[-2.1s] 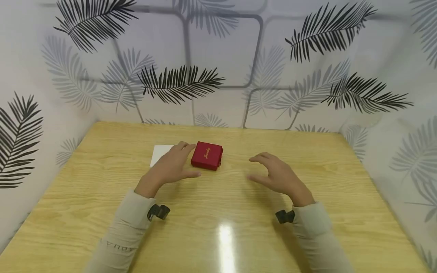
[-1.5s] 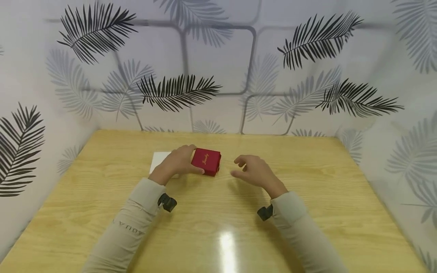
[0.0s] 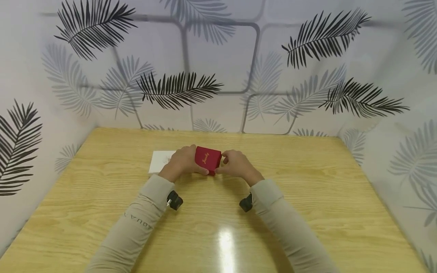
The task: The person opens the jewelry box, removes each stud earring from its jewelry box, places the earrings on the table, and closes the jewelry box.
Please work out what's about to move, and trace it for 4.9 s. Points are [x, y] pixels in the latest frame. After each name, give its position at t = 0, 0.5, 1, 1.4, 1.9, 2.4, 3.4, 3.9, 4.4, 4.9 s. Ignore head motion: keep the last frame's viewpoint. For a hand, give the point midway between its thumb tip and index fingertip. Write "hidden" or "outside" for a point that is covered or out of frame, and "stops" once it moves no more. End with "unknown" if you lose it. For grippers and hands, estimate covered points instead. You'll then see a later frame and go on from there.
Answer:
red jewelry box lid with gold lettering: [208, 159] [208, 160] [209, 163] [210, 169] [212, 176] [215, 183] [214, 186] stops
red jewelry box base with black insert: [211, 173] [208, 173] [209, 177] [210, 183] [213, 190] [214, 198] [212, 201] stops
left hand: [206, 162] [205, 165] [205, 168] [205, 173] [208, 179] [209, 187] [205, 186] [207, 187] stops
right hand: [219, 161] [219, 164] [220, 167] [222, 171] [225, 177] [228, 184] [220, 181] [218, 184] stops

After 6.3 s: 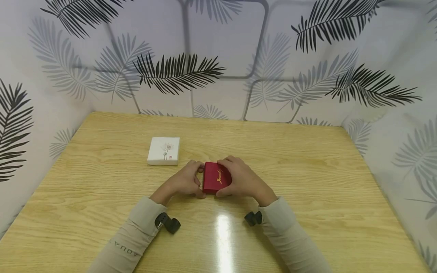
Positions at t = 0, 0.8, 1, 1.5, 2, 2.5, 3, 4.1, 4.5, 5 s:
red jewelry box lid with gold lettering: [218, 176] [218, 176] [219, 176] [219, 175] [220, 174] [222, 172] [226, 165] [246, 155] [247, 153] [251, 151]
red jewelry box base with black insert: [212, 192] [213, 192] [213, 192] [213, 192] [214, 193] [218, 191] [219, 184] [220, 179] stops

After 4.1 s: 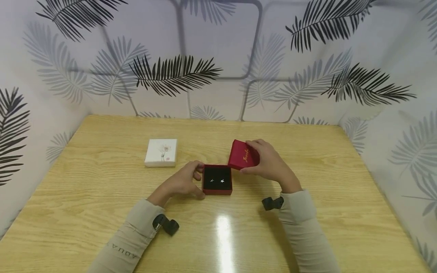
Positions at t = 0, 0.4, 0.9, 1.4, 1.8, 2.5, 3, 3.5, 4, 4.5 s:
red jewelry box lid with gold lettering: [244, 155] [245, 153] [248, 151] [251, 151] [253, 150] stops
right hand: [243, 155] [245, 153] [247, 150] [250, 149] [251, 149] [251, 147] stops

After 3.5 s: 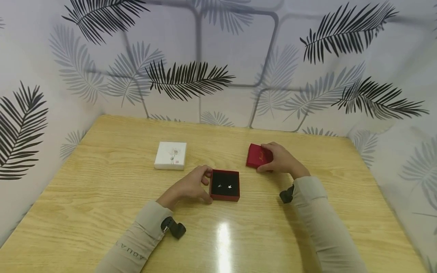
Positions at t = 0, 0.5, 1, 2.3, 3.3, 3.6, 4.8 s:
right hand: [258, 155] [259, 154] [259, 152] [243, 165] [235, 179] [233, 181] [231, 183]

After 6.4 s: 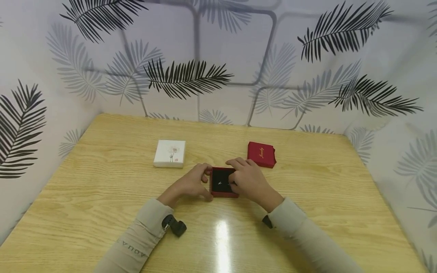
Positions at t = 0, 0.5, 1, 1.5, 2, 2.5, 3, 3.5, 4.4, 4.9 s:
small silver star stud earring: hidden hidden hidden hidden [231, 183] [235, 180] [244, 178] [247, 177] [251, 176] [253, 176]
right hand: [231, 180] [231, 178] [232, 179] [233, 178] [233, 180] [237, 178] [244, 175] [247, 176] [250, 174] [253, 172]

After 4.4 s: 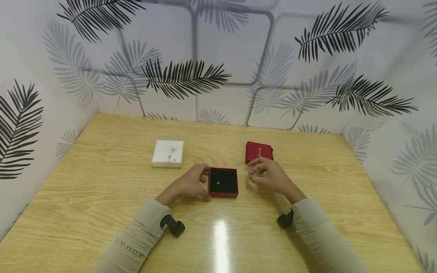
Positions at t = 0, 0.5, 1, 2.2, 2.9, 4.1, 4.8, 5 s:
right hand: [248, 173] [251, 172] [251, 170] [249, 168] [236, 170] [223, 179] stops

